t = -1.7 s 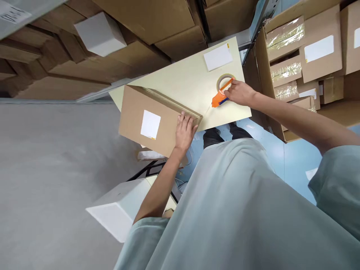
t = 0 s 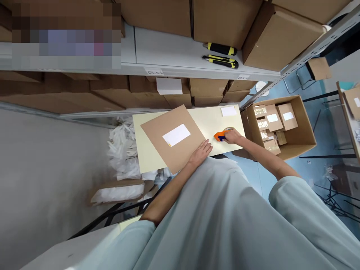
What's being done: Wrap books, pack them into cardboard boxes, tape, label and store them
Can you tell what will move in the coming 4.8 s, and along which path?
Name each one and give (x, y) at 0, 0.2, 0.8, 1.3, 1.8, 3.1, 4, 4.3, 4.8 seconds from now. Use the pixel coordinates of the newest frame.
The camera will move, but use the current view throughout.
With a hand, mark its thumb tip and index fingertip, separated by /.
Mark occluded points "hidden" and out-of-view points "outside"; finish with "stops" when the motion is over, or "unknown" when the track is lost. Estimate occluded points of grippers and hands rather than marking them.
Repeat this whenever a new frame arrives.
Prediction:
taped cardboard box with white label: (175, 137) (175, 139) (178, 138) (178, 138) (179, 129) (179, 139) (188, 131) stops
orange and blue tape dispenser: (222, 136) (218, 132) (176, 43) (177, 52) stops
left hand: (206, 151)/(212, 148) (206, 151)/(212, 148) (190, 53)/(191, 56) (197, 124)/(194, 121) (202, 141)/(198, 135) (165, 119)/(158, 115) (176, 133)/(167, 133) (223, 121)/(221, 113) (220, 116)/(219, 115)
right hand: (223, 140)/(226, 138) (217, 135)/(220, 135) (190, 57)/(187, 49) (198, 78)/(195, 69) (212, 143)/(205, 141) (212, 143)/(207, 147) (214, 115)/(213, 115) (234, 111)/(233, 111) (231, 113)/(230, 112)

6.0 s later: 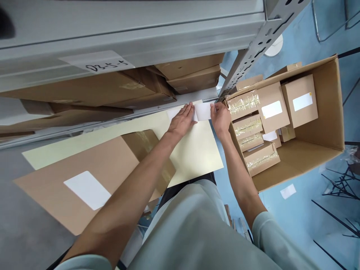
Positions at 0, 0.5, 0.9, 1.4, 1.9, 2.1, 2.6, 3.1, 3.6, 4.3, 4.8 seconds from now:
white label with yellow corner mark: (202, 112) (229, 126) (179, 159) outside hidden hidden hidden hidden hidden hidden outside
left hand: (195, 122)/(195, 107) (198, 123)/(194, 105) (167, 185)/(188, 167) outside unknown
right hand: (211, 101)/(211, 107) (234, 124)/(232, 128) (179, 179)/(176, 172) outside unknown

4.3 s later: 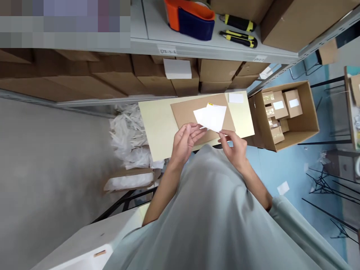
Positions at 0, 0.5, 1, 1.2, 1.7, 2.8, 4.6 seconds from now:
taped cardboard box with white label: (201, 118) (201, 118) (201, 118) (201, 118) (201, 118) (201, 118) (317, 121)
white label with yellow corner mark: (213, 118) (208, 125) (208, 118) (206, 114) (203, 117) (201, 118) (315, 121)
left hand: (187, 123)/(194, 126) (202, 123)/(198, 125) (204, 119)/(200, 121) (203, 116)/(199, 119) (197, 120)/(197, 120) (198, 116)/(195, 112) (299, 126)/(291, 115)
right hand: (221, 136)/(218, 134) (216, 138)/(218, 130) (215, 117)/(215, 118) (213, 115)/(213, 117) (211, 118)/(211, 120) (206, 117)/(200, 113) (326, 143)/(324, 140)

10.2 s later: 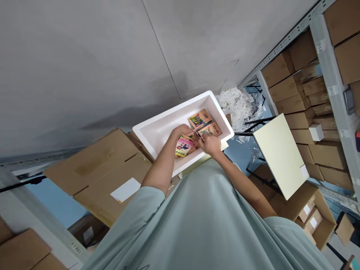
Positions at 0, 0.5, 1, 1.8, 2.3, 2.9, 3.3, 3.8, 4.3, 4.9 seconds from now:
pink book with eye illustration: hidden (196, 121) (236, 128) (314, 160) (328, 163) (337, 167) (342, 161) (349, 170) (349, 162) (353, 174)
yellow and pink book: (183, 147) (184, 139) stops
left hand: (195, 134)/(191, 134) (183, 129)/(183, 127) (226, 144)/(219, 141) (319, 161)/(305, 157) (338, 165)/(325, 162) (345, 167)/(331, 158) (356, 168)/(341, 161) outside/(345, 159) outside/(346, 162) outside/(348, 167)
right hand: (201, 138)/(203, 138) (201, 140)/(202, 140) (256, 139)/(239, 136) (327, 173)/(314, 166) (338, 174)/(325, 167) (356, 177)/(341, 172) (353, 175)/(348, 168) outside/(353, 174) outside/(358, 174) outside/(352, 180)

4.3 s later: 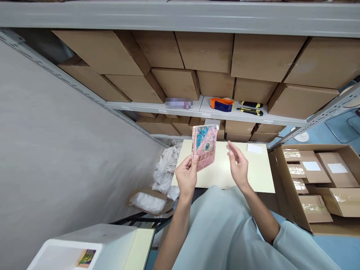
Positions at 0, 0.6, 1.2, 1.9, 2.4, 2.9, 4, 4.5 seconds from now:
pink book with eye illustration: (205, 147) (216, 155) (212, 147) (205, 155) (203, 154) (195, 152) (189, 151) hidden
left hand: (198, 155)/(200, 154) (201, 158)/(205, 155) (217, 169)/(217, 157) (186, 155)/(189, 155) (187, 155)/(187, 152) (186, 161)/(187, 159) (184, 210)/(183, 207) (190, 204)/(189, 202)
right hand: (228, 152)/(226, 143) (223, 157)/(221, 162) (209, 160)/(208, 156) (216, 157)/(211, 153) (214, 154)/(211, 151) (200, 153)/(200, 153) (188, 199)/(188, 198) (195, 199)/(194, 198)

